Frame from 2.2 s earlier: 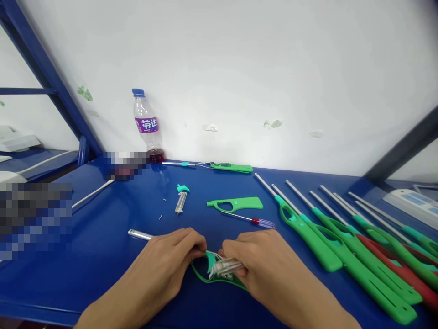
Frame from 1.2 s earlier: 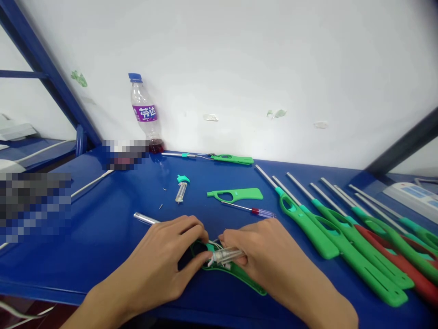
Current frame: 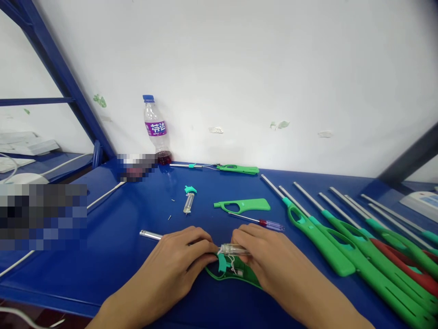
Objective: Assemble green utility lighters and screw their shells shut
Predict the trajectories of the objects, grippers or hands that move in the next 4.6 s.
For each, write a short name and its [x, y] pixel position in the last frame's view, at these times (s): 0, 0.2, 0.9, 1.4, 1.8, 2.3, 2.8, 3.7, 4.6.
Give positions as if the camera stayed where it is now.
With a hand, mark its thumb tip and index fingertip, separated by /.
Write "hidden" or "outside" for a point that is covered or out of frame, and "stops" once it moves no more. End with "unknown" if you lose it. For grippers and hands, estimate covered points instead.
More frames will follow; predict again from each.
open green utility lighter with metal barrel: [219, 260] [220, 261] [220, 264] [221, 265] stops
clear plastic lighter fuel tank: [237, 249] [237, 249] [239, 246] [242, 245] [243, 247] [243, 253] [250, 235] [243, 241] [243, 246]
left hand: [215, 251]/[220, 257] [217, 251]/[218, 259] [215, 252]/[212, 261] [208, 248]/[216, 250] [193, 244]/[201, 254] [198, 248]/[210, 235] [211, 241]/[225, 237] [213, 244]/[226, 246] [213, 247]/[228, 249]
right hand: [251, 251]/[241, 264] [247, 249]/[240, 263] [258, 239]/[240, 251] [259, 242]/[243, 252] [258, 243]/[243, 252] [263, 247]/[238, 253] [234, 241]/[255, 257] [234, 242]/[240, 246] [233, 246]/[242, 254]

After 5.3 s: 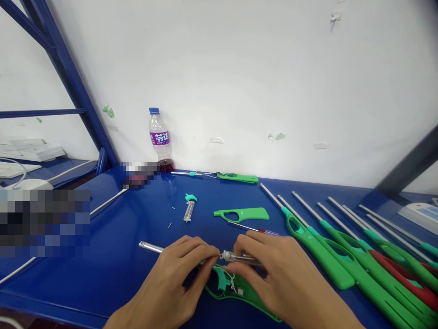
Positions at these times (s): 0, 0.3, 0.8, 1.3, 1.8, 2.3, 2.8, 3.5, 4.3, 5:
right hand: [230, 259]/[242, 268] [232, 259]/[242, 270] [231, 262]/[245, 274] [229, 256]/[232, 259] [233, 259]/[227, 257] [231, 263]/[224, 261] [234, 254]/[228, 254] stops

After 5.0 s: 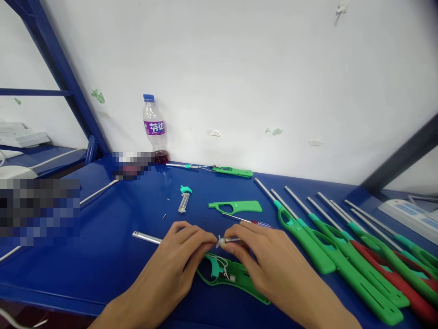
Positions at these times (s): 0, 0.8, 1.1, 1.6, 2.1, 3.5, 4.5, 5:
clear plastic lighter fuel tank: [236, 241] [251, 258] [250, 266] [250, 269] [248, 252] [252, 258] [253, 261] [252, 265]
left hand: [207, 240]/[221, 242] [204, 252]/[220, 254] [202, 252]/[220, 255] [197, 255]/[223, 262] [193, 255]/[229, 248] [198, 253]/[227, 255] stops
right hand: [229, 244]/[221, 246] [248, 259]/[246, 266] [246, 262]/[245, 277] [245, 262]/[252, 292] [245, 246]/[237, 254] [250, 262]/[240, 259] [250, 258]/[242, 266] [249, 267]/[242, 271]

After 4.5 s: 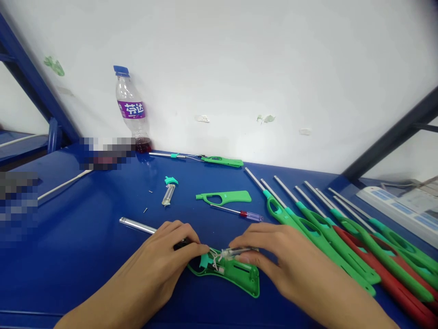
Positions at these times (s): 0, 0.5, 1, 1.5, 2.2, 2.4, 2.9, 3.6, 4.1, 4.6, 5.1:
open green utility lighter with metal barrel: [203, 260] [202, 260] [203, 261] [203, 261] [203, 261] [202, 261] [203, 261] [187, 256] [186, 258] [185, 257] [189, 259]
clear plastic lighter fuel tank: [240, 253] [239, 258] [240, 258] [241, 250] [241, 256] [239, 257] [241, 253] [225, 242] stops
left hand: [185, 247]/[214, 254] [184, 246]/[213, 252] [184, 247]/[214, 255] [185, 245]/[212, 253] [185, 246]/[213, 252] [188, 245]/[213, 253] [185, 246]/[212, 253] [179, 250]/[195, 256] [194, 244]/[205, 244] [195, 242]/[205, 244] [192, 238]/[204, 243]
right hand: [237, 251]/[228, 259] [236, 260]/[228, 264] [237, 261]/[231, 267] [240, 255]/[241, 261] [238, 255]/[229, 260] [236, 260]/[229, 266] [238, 256]/[232, 260] [223, 245]/[213, 246] [221, 240]/[209, 243] [220, 245]/[204, 239] [222, 243]/[210, 244]

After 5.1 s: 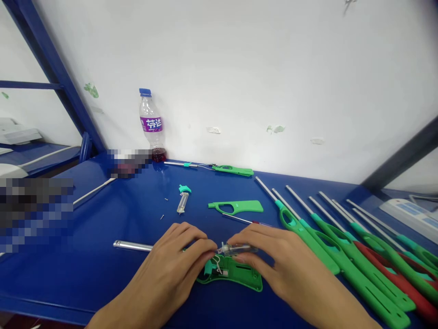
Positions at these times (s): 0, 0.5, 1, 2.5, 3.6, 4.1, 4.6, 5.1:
clear plastic lighter fuel tank: [240, 249] [236, 253] [239, 251] [244, 262] [244, 257] [245, 261] [245, 264] [244, 265]
left hand: [208, 245]/[219, 250] [203, 249]/[219, 254] [205, 250]/[222, 250] [212, 267]/[234, 259] [213, 266]/[233, 255] [222, 263]/[229, 261] [226, 265]/[228, 270] [217, 268]/[233, 272]
right hand: [236, 251]/[225, 252] [232, 259]/[224, 261] [230, 256]/[222, 255] [240, 267]/[235, 267] [238, 258]/[230, 264] [236, 264]/[230, 269] [238, 267]/[230, 272] [240, 270]/[231, 276]

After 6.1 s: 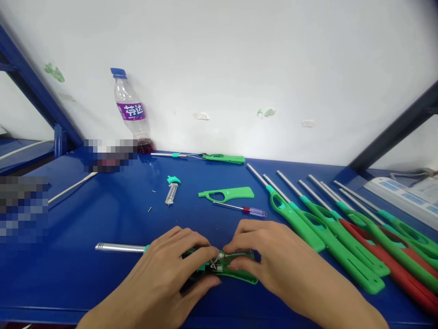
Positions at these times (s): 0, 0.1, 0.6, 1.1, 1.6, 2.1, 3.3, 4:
left hand: [212, 271]/[221, 264] [212, 271]/[221, 263] [216, 271]/[219, 268] [201, 262]/[212, 246] [166, 250]/[179, 260] [179, 248]/[196, 249] [170, 256]/[191, 261] [173, 258]/[197, 262]
right hand: [230, 260]/[226, 270] [230, 260]/[226, 270] [229, 259]/[231, 274] [231, 259]/[225, 264] [222, 258]/[210, 268] [221, 257]/[205, 273] [225, 255]/[196, 261] [218, 253]/[203, 268]

